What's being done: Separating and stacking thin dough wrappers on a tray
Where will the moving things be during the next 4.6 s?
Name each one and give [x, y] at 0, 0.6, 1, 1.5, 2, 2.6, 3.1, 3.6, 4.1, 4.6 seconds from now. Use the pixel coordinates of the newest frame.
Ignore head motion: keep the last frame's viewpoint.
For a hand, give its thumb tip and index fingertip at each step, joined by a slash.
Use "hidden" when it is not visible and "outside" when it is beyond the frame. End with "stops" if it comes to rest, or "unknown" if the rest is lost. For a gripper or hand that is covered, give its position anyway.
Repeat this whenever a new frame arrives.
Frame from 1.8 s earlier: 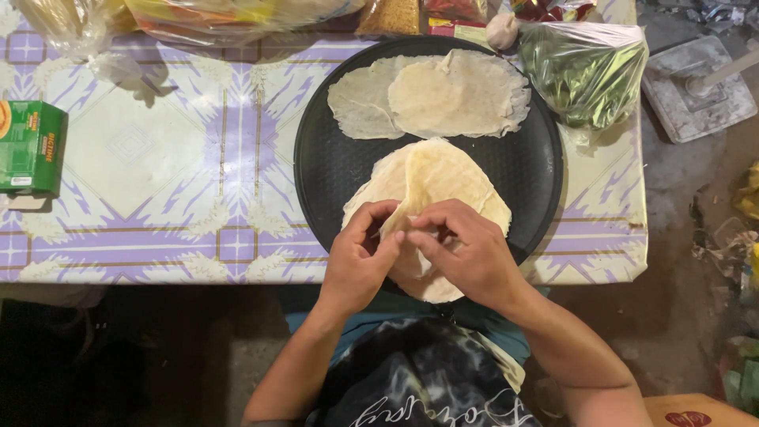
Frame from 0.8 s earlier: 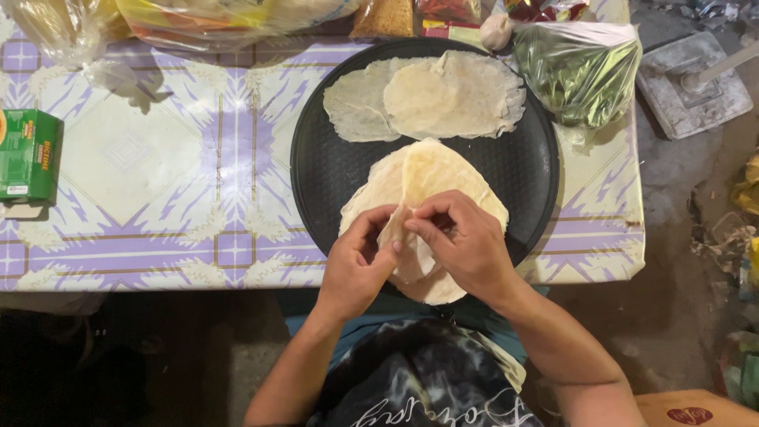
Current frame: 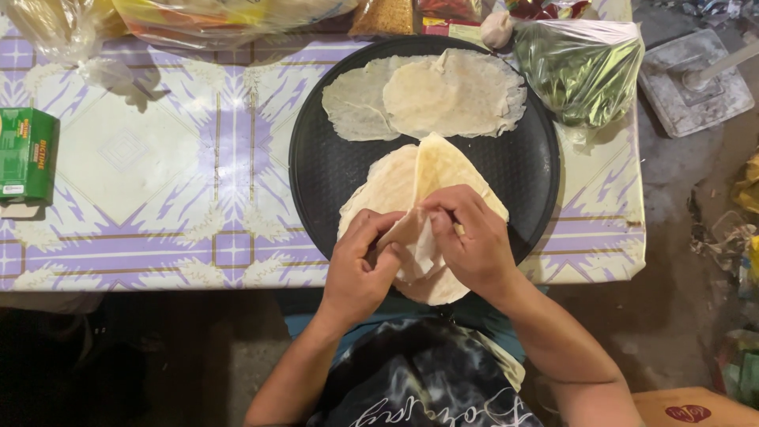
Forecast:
small stack of dough wrappers: [436, 178] [439, 179] [440, 180] [458, 187] [450, 194] [451, 194] [449, 206] [435, 214] [450, 215] [440, 217]
thin translucent dough wrapper: [422, 243] [425, 247] [424, 242] [441, 256] [442, 245] [446, 256] [453, 244] [454, 239] [464, 245] [458, 239]
left hand: [392, 245]/[404, 211] [393, 243]/[407, 218] [422, 219]/[406, 178] [421, 234]/[436, 203] [417, 236]/[430, 200] [430, 235]/[438, 207] [430, 232]/[438, 198] [431, 219]/[434, 194] [439, 231]/[448, 207] [431, 214]/[442, 200]
right hand: [433, 204]/[423, 203] [429, 202]/[427, 198] [435, 206]/[438, 200] [432, 232]/[460, 193] [458, 208]/[459, 203] [435, 234]/[458, 201] [466, 210]/[469, 204] [468, 209]/[469, 202] [470, 210]/[478, 203] [467, 211]/[472, 202]

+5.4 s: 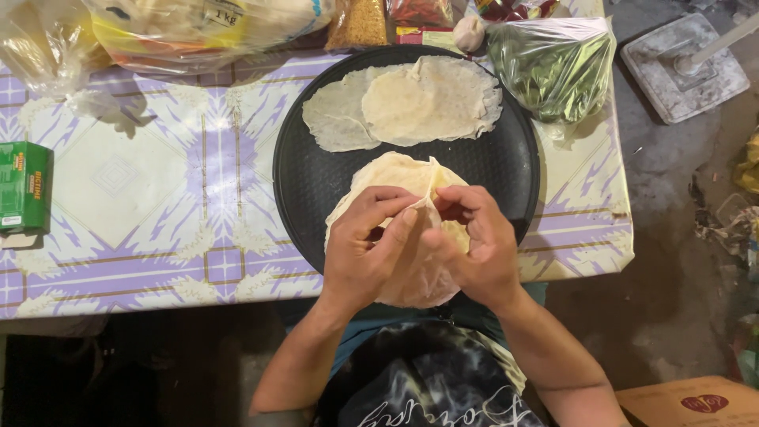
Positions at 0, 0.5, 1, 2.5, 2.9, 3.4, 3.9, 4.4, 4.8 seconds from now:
thin translucent dough wrapper: [435, 235] [437, 238] [433, 243] [444, 217] [450, 204] [456, 212] [457, 204] [449, 212] [443, 212]
left hand: [411, 210]/[419, 196] [409, 206]/[414, 189] [416, 207]/[424, 191] [445, 228]/[424, 180] [428, 210]/[431, 196] [420, 211]/[428, 201] [409, 203]/[416, 193] [424, 211]/[432, 190] [401, 211]/[414, 177]
right hand: [423, 232]/[444, 192] [447, 211]/[451, 198] [429, 228]/[443, 212] [447, 211]/[458, 209] [459, 215]/[459, 189] [472, 199]/[480, 196] [484, 200]/[485, 187] [440, 203]/[458, 186] [455, 200]/[464, 200]

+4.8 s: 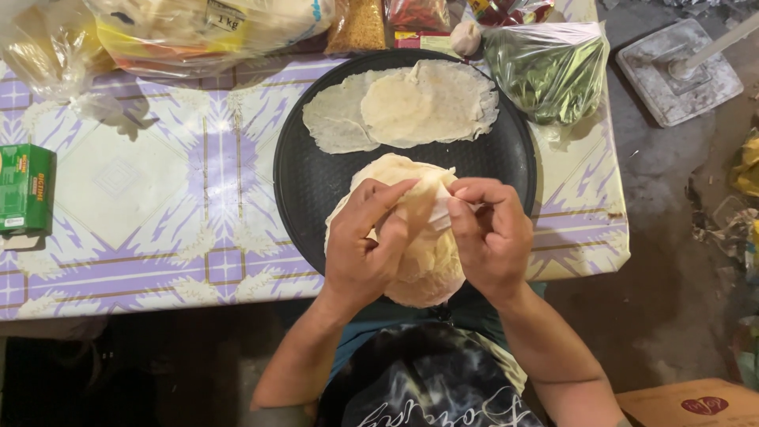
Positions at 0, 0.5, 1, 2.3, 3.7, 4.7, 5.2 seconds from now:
small stack of dough wrappers: [417, 209] [402, 215] [396, 202] [385, 211] [360, 244] stops
thin translucent dough wrapper: [441, 211] [453, 201] [489, 189] [524, 164] [412, 195] [388, 225] [375, 140]
left hand: [400, 209]/[413, 176] [389, 196]/[396, 187] [352, 192]/[361, 184] [327, 222]/[322, 224] [377, 177]/[377, 169] [408, 203]/[438, 183] [338, 112]/[355, 89]
right hand: [454, 199]/[462, 199] [483, 185]/[486, 182] [550, 164]/[542, 160] [600, 138]/[600, 140] [463, 157]/[459, 149] [426, 214]/[399, 176] [434, 116]/[421, 110]

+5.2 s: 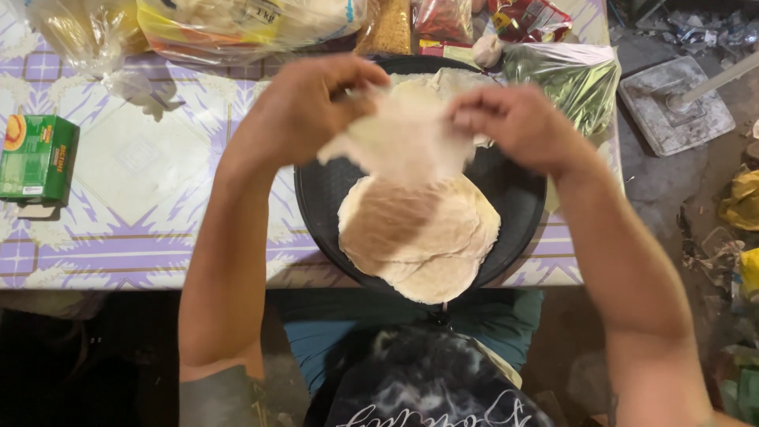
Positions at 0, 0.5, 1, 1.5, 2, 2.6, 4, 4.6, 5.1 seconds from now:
small stack of dough wrappers: [406, 219] [406, 219] [406, 219] [406, 219] [382, 201] [398, 196] [418, 186] [440, 193] [445, 183]
thin translucent dough wrapper: [406, 136] [396, 104] [388, 111] stops
left hand: [372, 108]/[389, 88] [361, 122]/[358, 128] [354, 152]/[347, 150] [358, 171]/[362, 162] [347, 158]/[351, 152] [354, 151]/[415, 169] [403, 276]/[423, 282] [398, 228]/[394, 190] [402, 237]/[400, 201]
right hand: [458, 120]/[446, 114] [442, 126]/[432, 117] [462, 133]/[454, 121] [434, 249]/[423, 224] [414, 240]/[408, 232] [446, 237]/[428, 234] [472, 225]/[464, 181] [453, 260]/[450, 249] [404, 250]/[421, 224]

